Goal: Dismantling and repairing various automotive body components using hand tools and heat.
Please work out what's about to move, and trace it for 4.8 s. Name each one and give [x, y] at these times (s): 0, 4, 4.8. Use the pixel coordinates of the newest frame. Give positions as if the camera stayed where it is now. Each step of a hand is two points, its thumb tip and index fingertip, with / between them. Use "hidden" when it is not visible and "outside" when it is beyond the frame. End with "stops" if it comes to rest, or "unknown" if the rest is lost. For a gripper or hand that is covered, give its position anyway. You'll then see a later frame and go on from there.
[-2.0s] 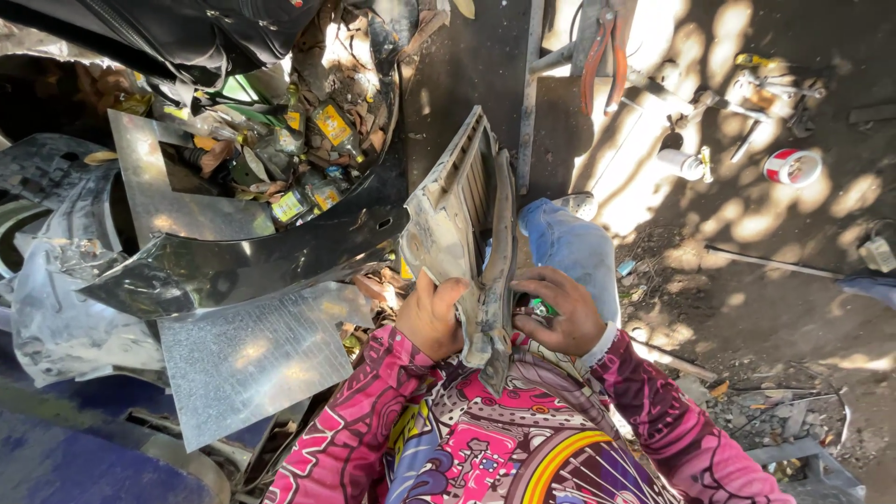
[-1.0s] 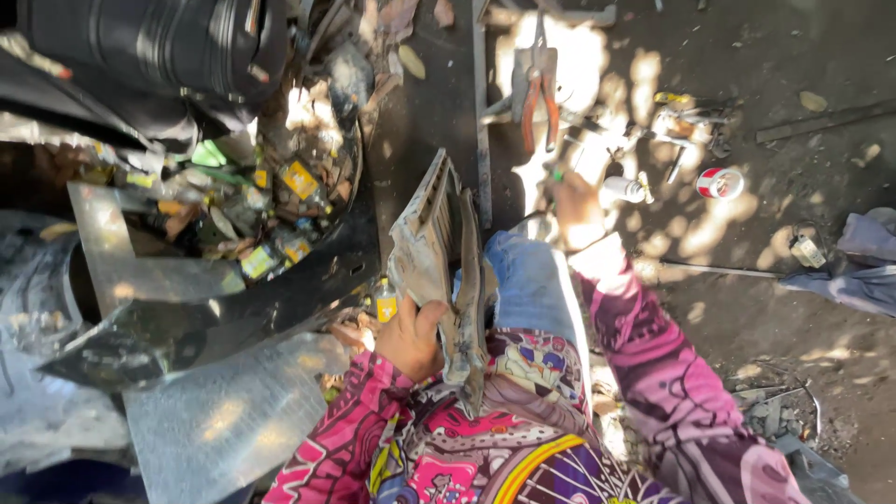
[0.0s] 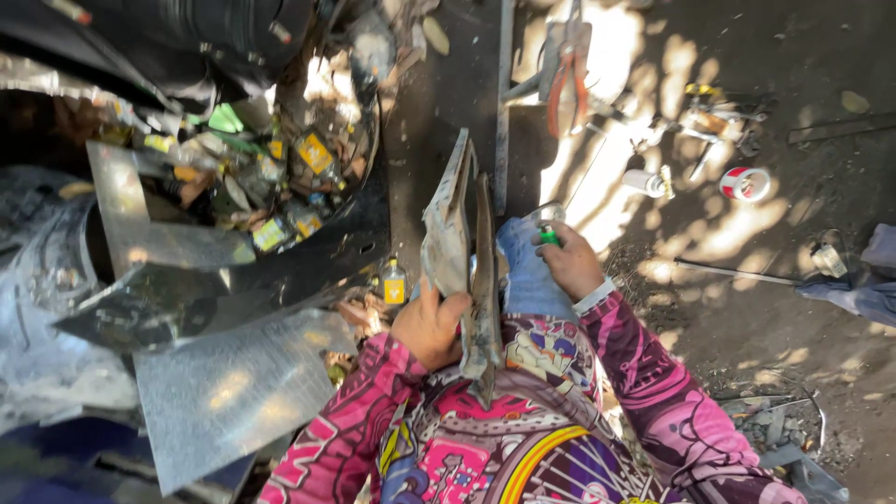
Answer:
long gray metal car body panel: [463, 259] [350, 162] [439, 111]
red-handled metal snips: [570, 70] [581, 25] [615, 112]
T-handle socket wrench: hidden [629, 40] [652, 129]
left hand: [458, 335]/[465, 297] [293, 234]/[280, 222] [422, 176]/[438, 140]
right hand: [545, 245]/[539, 224] [576, 99]/[589, 79] [614, 162]/[619, 174]

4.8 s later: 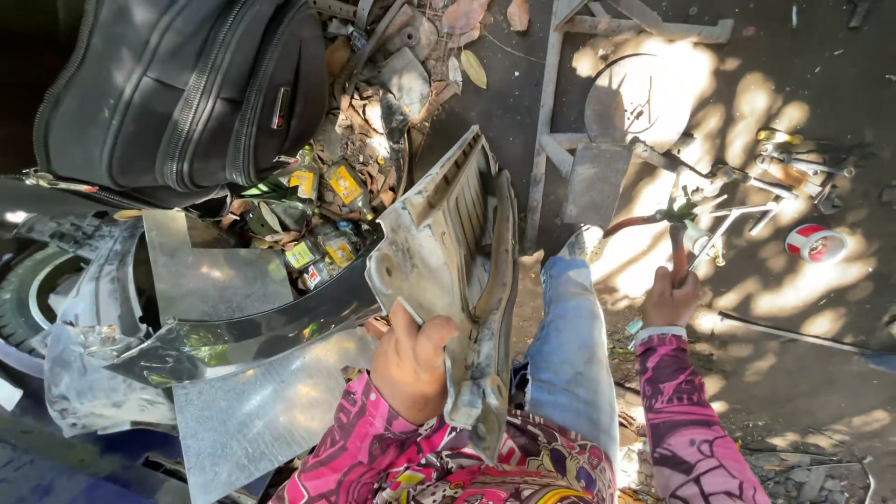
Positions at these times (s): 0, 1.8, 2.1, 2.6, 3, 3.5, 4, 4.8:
long gray metal car body panel: [455, 273] outside outside [703, 174] [654, 185] [678, 192] [723, 164] [663, 128]
left hand: [431, 343]/[449, 320] outside outside [594, 357]/[613, 331] [566, 312]/[591, 292] [568, 297]/[579, 271] [589, 291]/[591, 259] [651, 279]/[630, 257]
right hand: [665, 266]/[670, 277] outside outside [852, 140]/[813, 129] [801, 90]/[775, 91] [778, 148]/[764, 145] [794, 95]/[778, 83] [814, 27]/[811, 5]

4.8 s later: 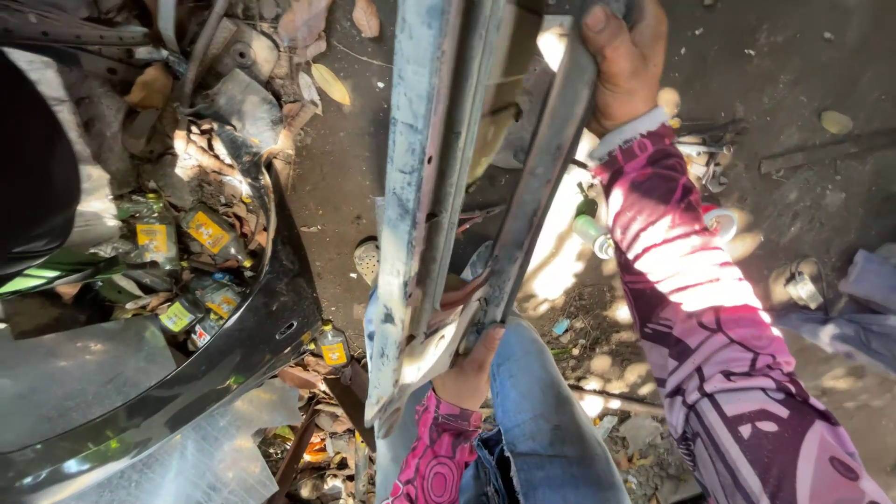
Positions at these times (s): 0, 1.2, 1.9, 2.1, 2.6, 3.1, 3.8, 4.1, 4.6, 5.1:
long gray metal car body panel: [469, 154] outside outside outside outside outside hidden hidden hidden hidden
left hand: [499, 331]/[474, 307] outside outside outside outside outside unknown

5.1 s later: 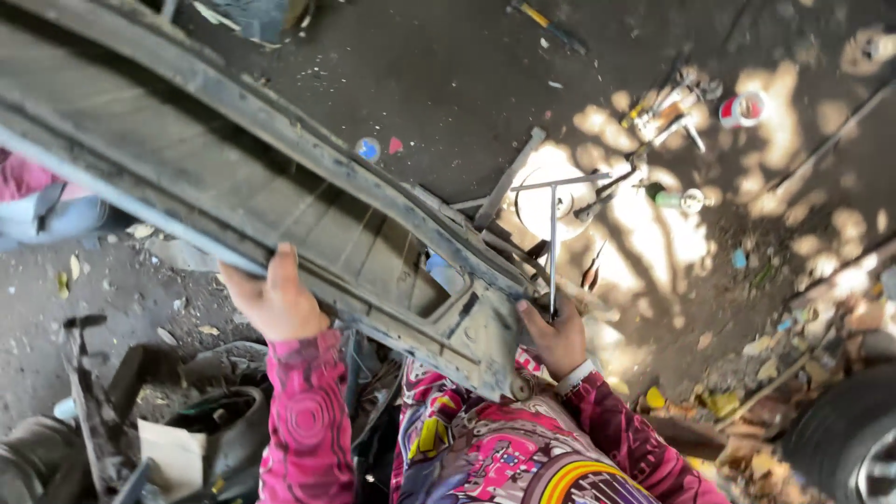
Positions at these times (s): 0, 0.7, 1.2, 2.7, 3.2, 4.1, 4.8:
long gray metal car body panel: [245, 196] [256, 175] [269, 191] [260, 195] [257, 184] [260, 195] [255, 187]
T-handle socket wrench: [553, 238] [619, 238] [583, 234] [563, 222] [572, 221] [568, 230] [569, 231]
left hand: [283, 251]/[232, 225] [318, 255]/[262, 233] [289, 259]/[232, 239] [471, 259]/[475, 234] [498, 273]/[493, 261] [495, 277]/[490, 262] [474, 266]/[492, 257]
right hand: [524, 305]/[537, 307] [556, 300]/[572, 292] [523, 291]/[547, 282] [516, 288]/[552, 274] [518, 290]/[554, 279] [513, 294]/[548, 286] [513, 292]/[549, 285]

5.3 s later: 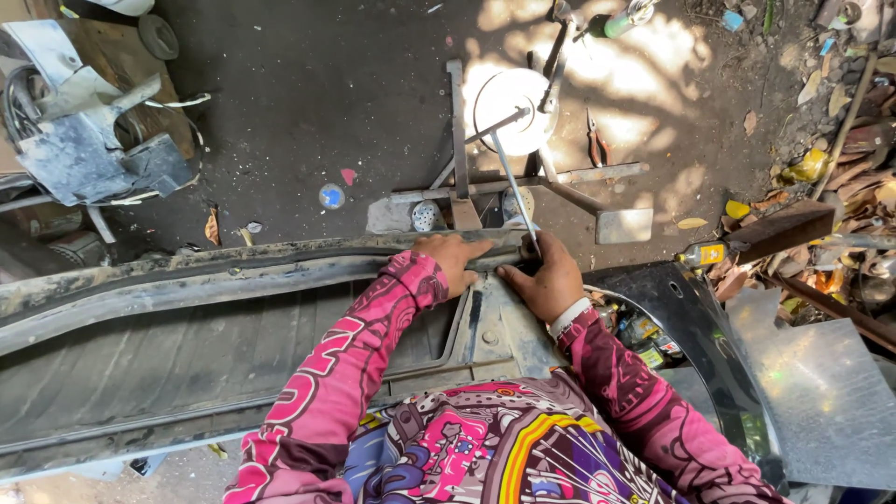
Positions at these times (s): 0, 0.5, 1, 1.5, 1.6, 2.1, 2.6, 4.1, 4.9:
long gray metal car body panel: [238, 350] [247, 336] [242, 335] [235, 328] [248, 325] [375, 413] [438, 414] [495, 332] [455, 320]
T-handle socket wrench: [511, 182] [514, 183] [508, 176] [529, 169] [550, 171] [590, 176] [607, 184] [621, 114] [620, 143]
left hand: [478, 282]/[490, 243] [477, 274]/[494, 242] [476, 262]/[487, 234] [492, 256]/[478, 233] [507, 254]/[491, 232] [565, 272]/[537, 257] [600, 278]/[573, 268] [631, 188]/[609, 184] [616, 209]/[599, 201]
right hand: [503, 271]/[528, 238] [510, 266]/[533, 238] [505, 258]/[529, 229] [520, 257]/[547, 228] [535, 256]/[564, 228] [594, 262]/[611, 225] [633, 263]/[642, 218] [653, 172]/[666, 146] [641, 196]/[653, 175]

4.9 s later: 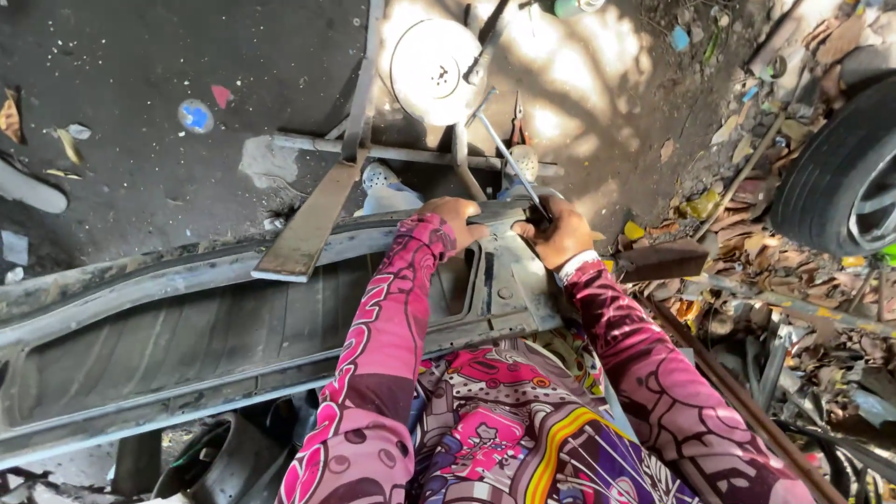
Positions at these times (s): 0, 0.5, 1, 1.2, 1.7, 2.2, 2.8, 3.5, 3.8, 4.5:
long gray metal car body panel: [259, 336] [265, 339] [269, 313] [264, 310] [260, 308] [272, 314] [273, 310] [276, 311] stops
T-handle socket wrench: [508, 158] [495, 167] [489, 163] [491, 169] [521, 186] [560, 259] [567, 258] [577, 250] stops
left hand: [487, 235]/[475, 218] [482, 234]/[457, 212] [479, 239]/[471, 216] [480, 240]/[472, 224] stops
right hand: [515, 228]/[535, 205] [509, 227]/[525, 199] [509, 229]/[525, 198] [510, 229]/[525, 200] [567, 227]/[564, 214] [615, 301]/[594, 268] [618, 303]/[600, 273] [617, 311]/[604, 282] [606, 313]/[597, 283] [605, 314]/[598, 284]

